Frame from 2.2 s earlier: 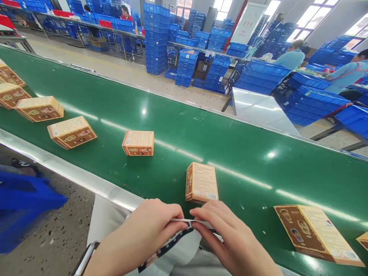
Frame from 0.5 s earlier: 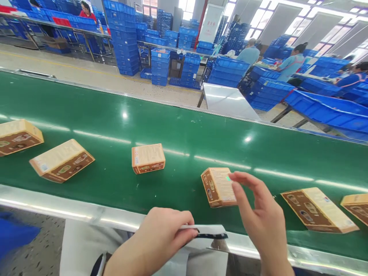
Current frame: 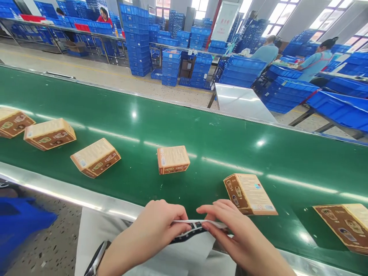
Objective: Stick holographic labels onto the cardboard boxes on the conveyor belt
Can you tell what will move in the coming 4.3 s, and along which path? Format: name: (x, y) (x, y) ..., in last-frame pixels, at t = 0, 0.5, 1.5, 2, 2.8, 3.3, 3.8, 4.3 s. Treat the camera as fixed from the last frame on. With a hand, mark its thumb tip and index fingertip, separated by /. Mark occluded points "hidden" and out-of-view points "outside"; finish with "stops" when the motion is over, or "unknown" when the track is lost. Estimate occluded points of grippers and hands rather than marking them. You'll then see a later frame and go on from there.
narrow holographic label sheet: (193, 228) (184, 223) (182, 254) (199, 251) (214, 267) (168, 237) (172, 243) (180, 238)
brown and tan cardboard box: (173, 159) (173, 159) (181, 188) (193, 191) (214, 197) (325, 228) stops
brown and tan cardboard box: (95, 157) (95, 157) (95, 157) (95, 157) (95, 157) (179, 181) (191, 185) (191, 185)
left hand: (186, 224)/(181, 239) (183, 216)/(175, 235) (191, 263)/(188, 268) (188, 249)/(182, 252) (207, 264)/(196, 265) (159, 237)/(152, 239) (174, 235)/(166, 255) (177, 246)/(173, 250)
right hand: (207, 218)/(198, 214) (201, 213)/(192, 216) (188, 174)/(184, 150) (207, 181)/(204, 187) (231, 179)/(237, 175) (186, 180)/(186, 169) (183, 234)/(174, 230) (202, 234)/(196, 243)

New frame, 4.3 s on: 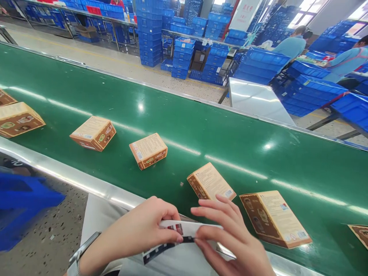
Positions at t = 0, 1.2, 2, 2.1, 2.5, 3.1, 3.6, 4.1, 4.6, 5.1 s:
narrow holographic label sheet: (183, 232) (232, 256) (194, 235) (192, 230) (187, 225) (191, 229) (194, 234) (238, 268) (248, 266) (260, 274)
brown and tan cardboard box: (211, 185) (244, 197) outside stops
brown and tan cardboard box: (148, 150) (148, 150) (194, 165) (186, 168) (190, 183) (190, 183) (190, 183) (235, 202) (249, 206) (267, 212)
left hand: (178, 240)/(174, 243) (219, 251)/(214, 251) (182, 245)/(179, 232) (182, 240)/(173, 231) (184, 233)/(168, 236) (190, 234)/(169, 237) (194, 239)/(174, 242) (221, 264)/(209, 261) (230, 259)/(220, 254) (243, 270)/(232, 260)
right hand: (205, 232)/(199, 241) (245, 183)/(246, 191) (202, 168)/(208, 154) (194, 169)/(197, 150) (193, 221)/(184, 214) (212, 228)/(201, 235) (207, 228)/(199, 233) (250, 188)/(243, 188) (255, 192)/(250, 195) (272, 185)/(275, 185)

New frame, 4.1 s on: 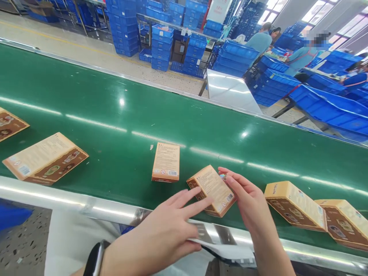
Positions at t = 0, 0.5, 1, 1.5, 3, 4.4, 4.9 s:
narrow holographic label sheet: (216, 249) (225, 245) (234, 249) (185, 220) (227, 245) (182, 236) (188, 238)
brown and tan cardboard box: (211, 190) (224, 192) (238, 196) outside stops
brown and tan cardboard box: (166, 162) (166, 162) (166, 162) (186, 175) (226, 187) (361, 214) (361, 214)
left hand: (201, 250)/(191, 249) (210, 242)/(202, 240) (221, 249)/(212, 242) (169, 221)/(163, 230) (216, 234)/(211, 237) (178, 222)/(173, 237) (185, 234)/(179, 253)
right hand: (225, 175)/(220, 176) (229, 178)/(226, 181) (243, 170)/(246, 169) (194, 173)/(193, 163) (235, 173)/(228, 172) (192, 213)/(187, 199) (199, 235)/(190, 233)

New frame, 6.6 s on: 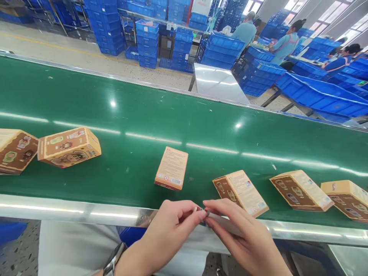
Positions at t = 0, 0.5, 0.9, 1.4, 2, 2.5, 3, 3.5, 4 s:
narrow holographic label sheet: (210, 220) (202, 215) (216, 239) (201, 246) (208, 251) (227, 240) (196, 210) (183, 241) hidden
brown and tan cardboard box: (70, 147) (70, 147) (70, 147) (70, 147) (70, 147) (70, 147) (70, 147) (174, 159) (176, 173)
left hand: (205, 212)/(199, 232) (194, 214)/(186, 232) (189, 219)/(191, 233) (197, 224)/(194, 231) (210, 228)/(205, 234) (206, 212)/(202, 226) (196, 221)/(196, 220) (177, 245)/(181, 245) (189, 241)/(189, 249)
right hand: (212, 220)/(203, 211) (210, 213)/(204, 214) (218, 166)/(225, 151) (212, 169)/(213, 180) (217, 176)/(220, 184) (236, 188)/(231, 185) (202, 201)/(197, 204) (182, 166)/(192, 138) (209, 189)/(208, 148)

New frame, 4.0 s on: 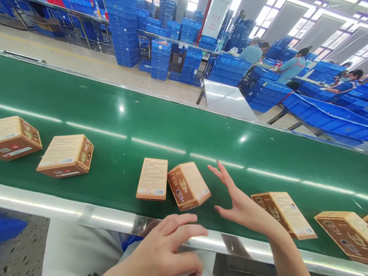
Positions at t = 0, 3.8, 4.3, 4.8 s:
brown and tan cardboard box: (189, 186) outside stops
right hand: (218, 205)/(219, 163) outside unknown

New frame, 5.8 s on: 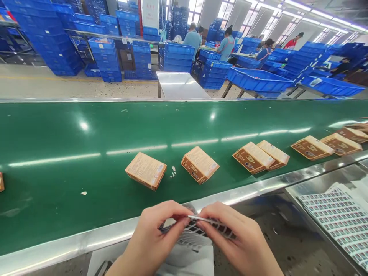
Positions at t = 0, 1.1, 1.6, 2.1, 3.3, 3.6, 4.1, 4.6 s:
full holographic label sheet: (193, 232) (203, 233) (216, 193) (263, 167) (248, 163) (298, 148) (256, 159) (222, 193)
left hand: (187, 217)/(195, 222) (196, 216)/(200, 218) unknown
right hand: (201, 223)/(198, 224) (209, 215)/(205, 219) (225, 182)/(216, 181) (309, 135)/(296, 143) (282, 133)/(289, 139) (280, 141)/(274, 141) (255, 152)/(252, 150) (225, 149)/(225, 156)

